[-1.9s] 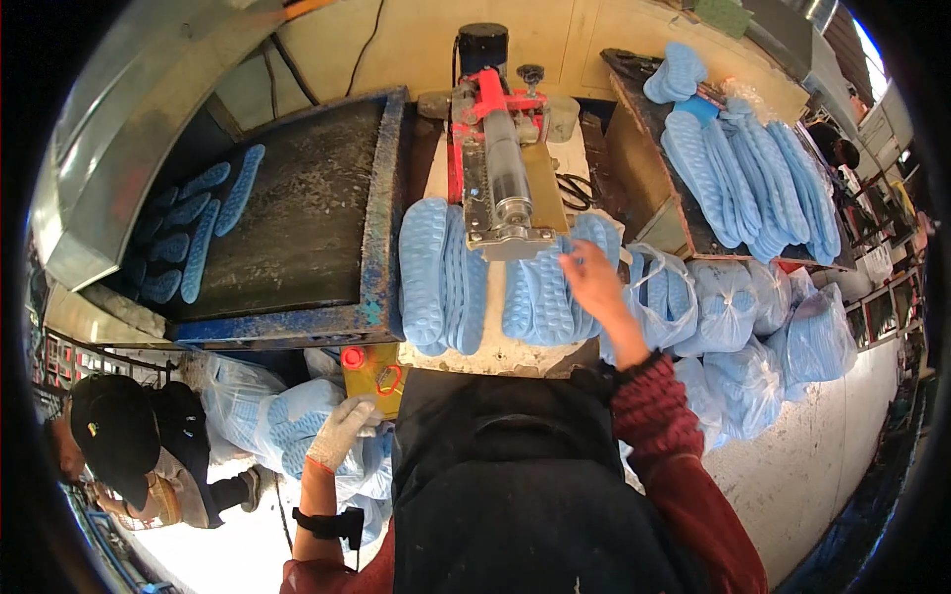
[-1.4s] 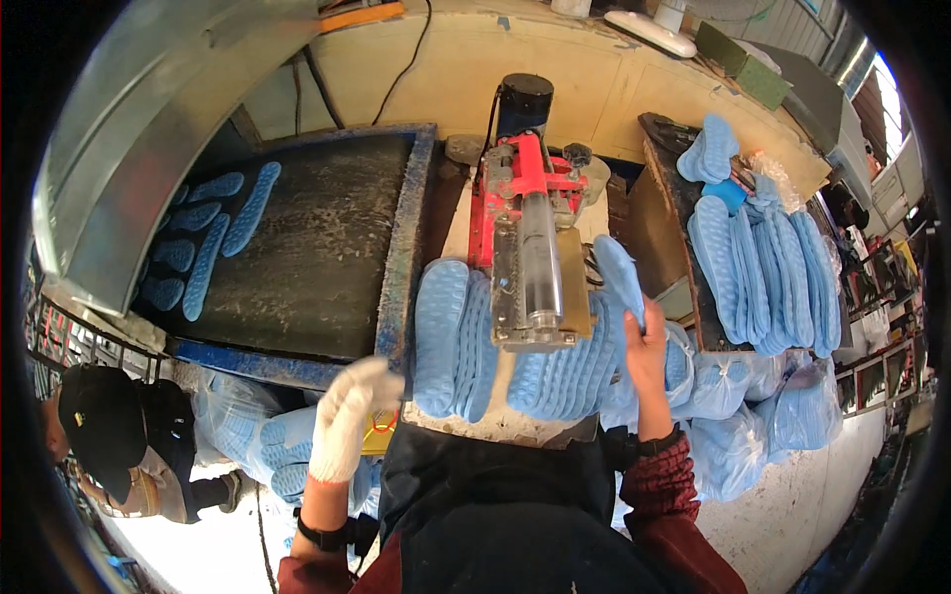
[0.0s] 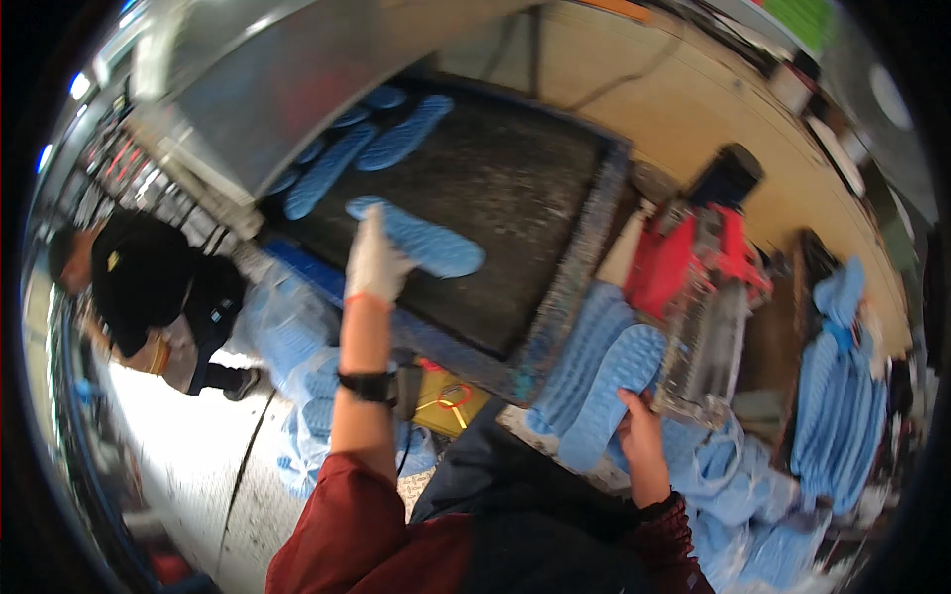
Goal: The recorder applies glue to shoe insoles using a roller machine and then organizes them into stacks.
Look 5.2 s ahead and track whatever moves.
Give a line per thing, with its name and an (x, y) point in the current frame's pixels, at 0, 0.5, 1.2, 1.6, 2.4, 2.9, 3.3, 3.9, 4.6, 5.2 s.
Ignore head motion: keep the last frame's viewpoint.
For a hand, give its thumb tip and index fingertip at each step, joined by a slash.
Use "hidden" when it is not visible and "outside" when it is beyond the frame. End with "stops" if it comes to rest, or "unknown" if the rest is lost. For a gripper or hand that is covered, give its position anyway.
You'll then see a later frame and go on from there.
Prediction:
blue insole: (419, 241) (374, 218) stops
blue insole: (612, 398) (729, 332) (600, 398) (431, 196) (406, 178) stops
blue insole: hidden hidden hidden hidden (696, 327) (582, 389) (427, 138) (458, 149) stops
blue insole: hidden hidden hidden hidden hidden (640, 377) (723, 373) (723, 339) (561, 270) (496, 125)
left hand: (374, 212)/(390, 231) (701, 277)/(702, 223) (573, 391)/(597, 364) (445, 210)/(431, 198) (678, 282)/(680, 239) (559, 320)/(594, 327) (442, 122)/(438, 118) (698, 277)/(705, 238) (510, 198)/(560, 210) (475, 91)/(479, 98)
right hand: (621, 391)/(629, 375) (750, 376)/(758, 339) (651, 401)/(659, 383) (669, 412)/(675, 400) (720, 403)/(731, 387) (631, 399)/(648, 385) (705, 416)/(710, 399) (748, 399)/(757, 393) (649, 413)/(664, 396) (668, 427)/(685, 408)

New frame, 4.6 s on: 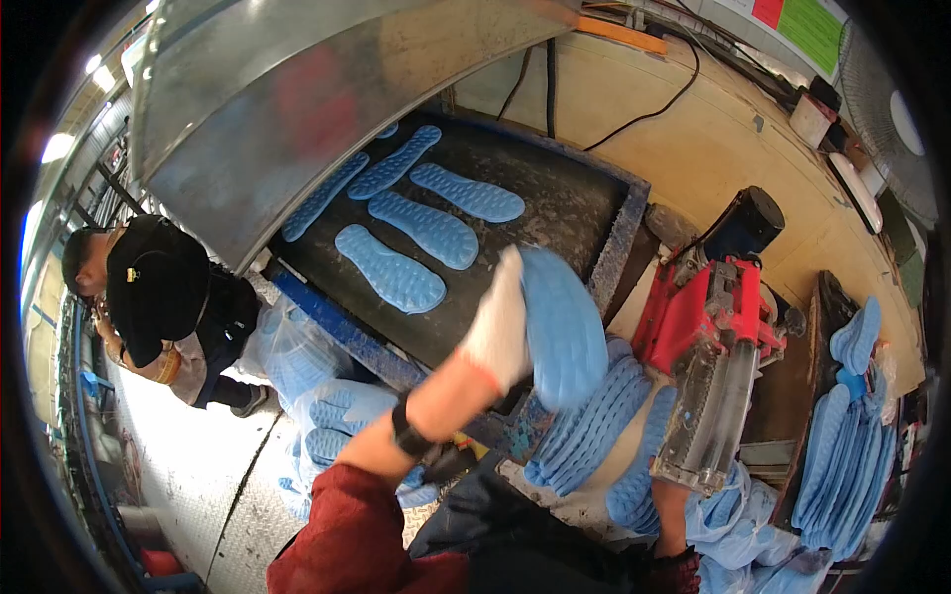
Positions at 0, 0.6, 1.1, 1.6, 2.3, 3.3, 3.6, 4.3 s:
blue insole: (562, 327) (501, 166) (471, 161) stops
blue insole: hidden hidden (728, 418) (633, 431) (477, 313) stops
blue insole: hidden hidden hidden hidden (736, 446) (588, 476) (566, 306) (531, 273)
left hand: (511, 251)/(563, 263) (482, 130)/(487, 136) (704, 366)/(714, 318) (617, 410)/(631, 388) (487, 334)/(467, 311) (595, 425)/(611, 423) (526, 267)/(562, 269) (683, 356)/(677, 315)
right hand: (651, 463)/(667, 446) (668, 478)/(687, 459) (731, 447)/(751, 425) (659, 456)/(655, 447) (705, 469)/(719, 452) (651, 470)/(674, 450) (655, 465)/(669, 458) (768, 449)/(777, 421)

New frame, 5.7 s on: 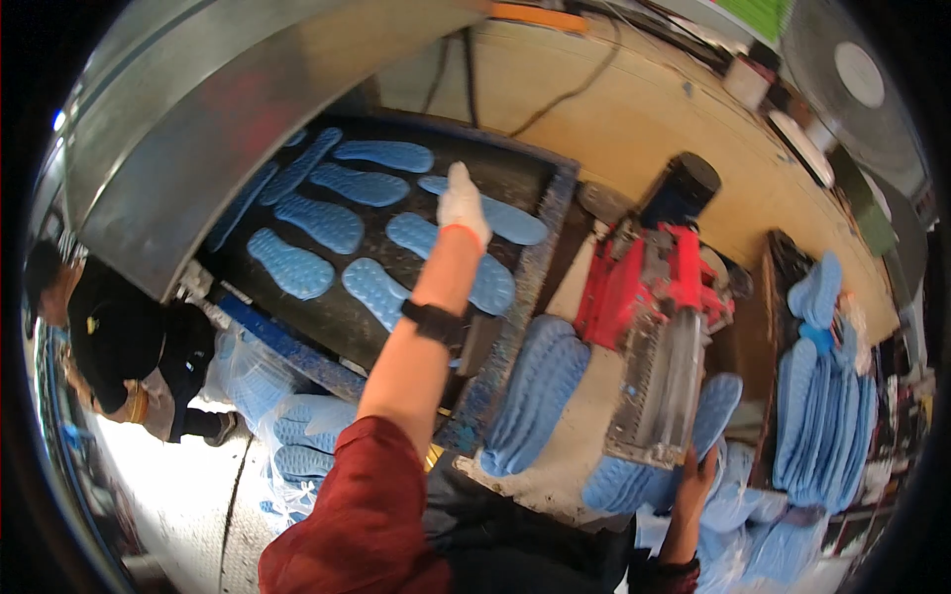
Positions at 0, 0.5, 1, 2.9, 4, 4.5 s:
blue insole: (484, 211) (469, 223) stops
blue insole: (713, 420) (687, 398) (542, 414) (544, 228) stops
left hand: (455, 163)/(464, 194) (653, 334)/(654, 294) (531, 360)/(564, 368) (556, 359)/(551, 311) (569, 398)/(561, 332) (565, 404)/(553, 342)
right hand: (690, 451)/(700, 429) (709, 432)/(722, 411) (618, 452)/(629, 436) (654, 440)/(690, 433) (609, 443)/(660, 416) (605, 442)/(655, 418)

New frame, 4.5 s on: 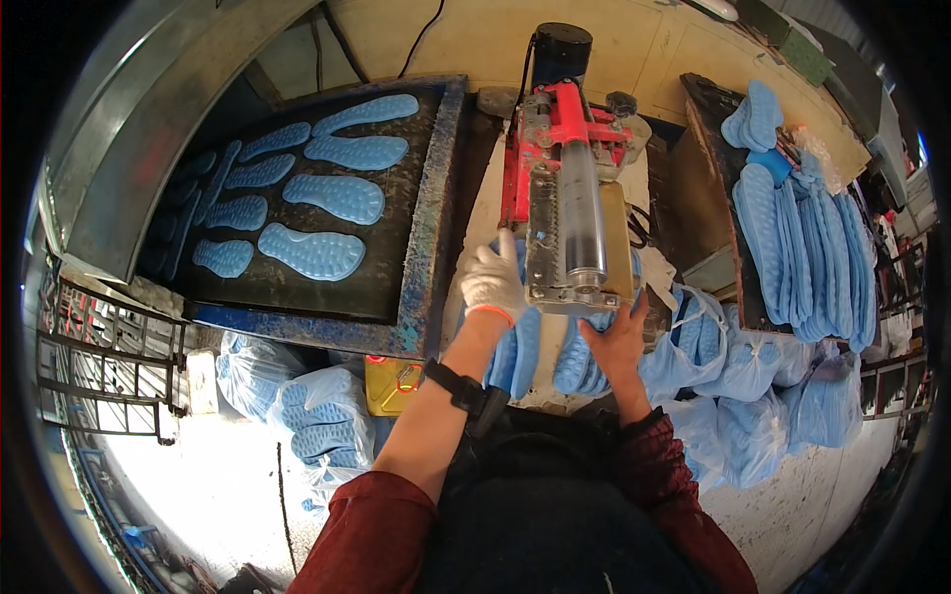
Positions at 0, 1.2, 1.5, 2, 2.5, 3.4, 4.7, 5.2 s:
small bunch of blue insoles: hidden hidden hidden hidden (776, 113) (776, 113) (769, 75) (626, 114)
left hand: (527, 296)/(495, 239) (517, 274)/(502, 223) (516, 284)/(496, 233) (466, 264)/(452, 228) (438, 278)/(421, 232) (431, 289)/(421, 243) (442, 291)/(433, 245) (439, 291)/(430, 245)
right hand: (582, 324)/(624, 286) (568, 326)/(581, 309) (566, 324)/(578, 302) (590, 297)/(602, 279) (626, 454)/(626, 455) (633, 448)/(633, 442) (758, 77)/(776, 71) (618, 125)/(632, 100)

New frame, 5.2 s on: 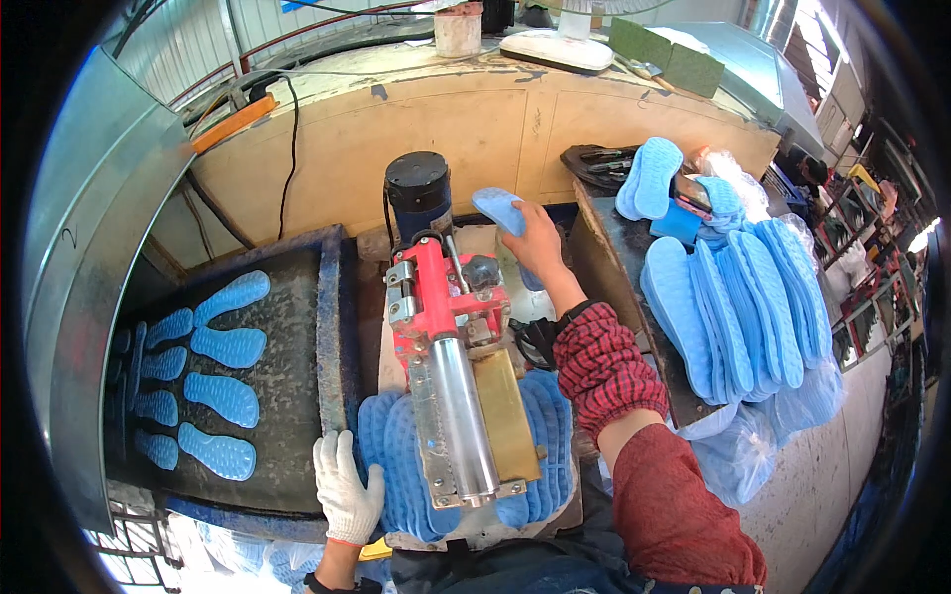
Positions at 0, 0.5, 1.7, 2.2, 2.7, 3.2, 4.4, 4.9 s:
small bunch of blue insoles: (510, 223) (515, 241) stops
blue insole: hidden hidden hidden hidden hidden (512, 375) (296, 441) (270, 456)
blue insole: hidden hidden hidden hidden hidden hidden (576, 374) (483, 416)
right hand: (504, 238)/(514, 202) (511, 228)/(523, 204) (550, 225)/(564, 218) (521, 450)/(525, 419) (519, 430)/(519, 410) (555, 396)/(526, 385) (581, 390)/(574, 358) (584, 424)/(592, 405)

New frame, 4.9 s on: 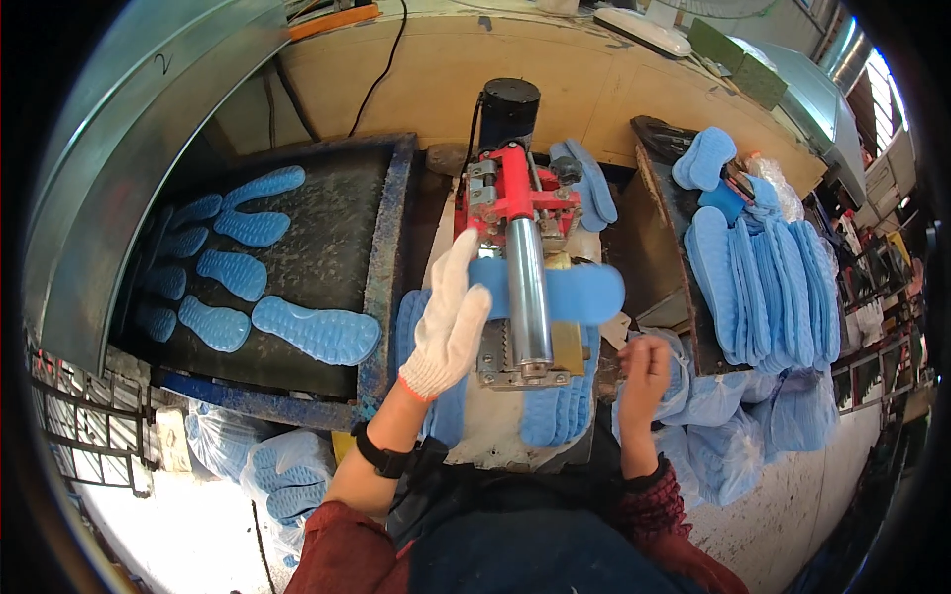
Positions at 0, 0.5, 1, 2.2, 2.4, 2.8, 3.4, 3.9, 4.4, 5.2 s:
blue insole: (545, 293) (425, 406) (326, 271) (279, 284) stops
blue insole: hidden hidden hidden (465, 397) (364, 293) (350, 215) (316, 229) stops
blue insole: hidden hidden hidden hidden (449, 388) (536, 392) (539, 288) (438, 377) (331, 177) (329, 186)
left hand: (472, 292)/(462, 238) (370, 359)/(423, 345) (294, 256)/(288, 262) (406, 344)/(439, 331) (297, 278)/(336, 261) (290, 204)/(310, 196) (453, 247)/(455, 200) (397, 330)/(435, 321) (289, 183)/(323, 188) (460, 334)/(444, 299)
right hand: (612, 353)/(622, 336) (551, 369)/(557, 353) (580, 365)/(577, 352) (473, 360)/(484, 331) (460, 385)/(483, 351) (535, 386)/(539, 353) (606, 330)/(616, 295) (546, 380)/(549, 353) (546, 389)/(548, 362) (541, 381)/(547, 363)

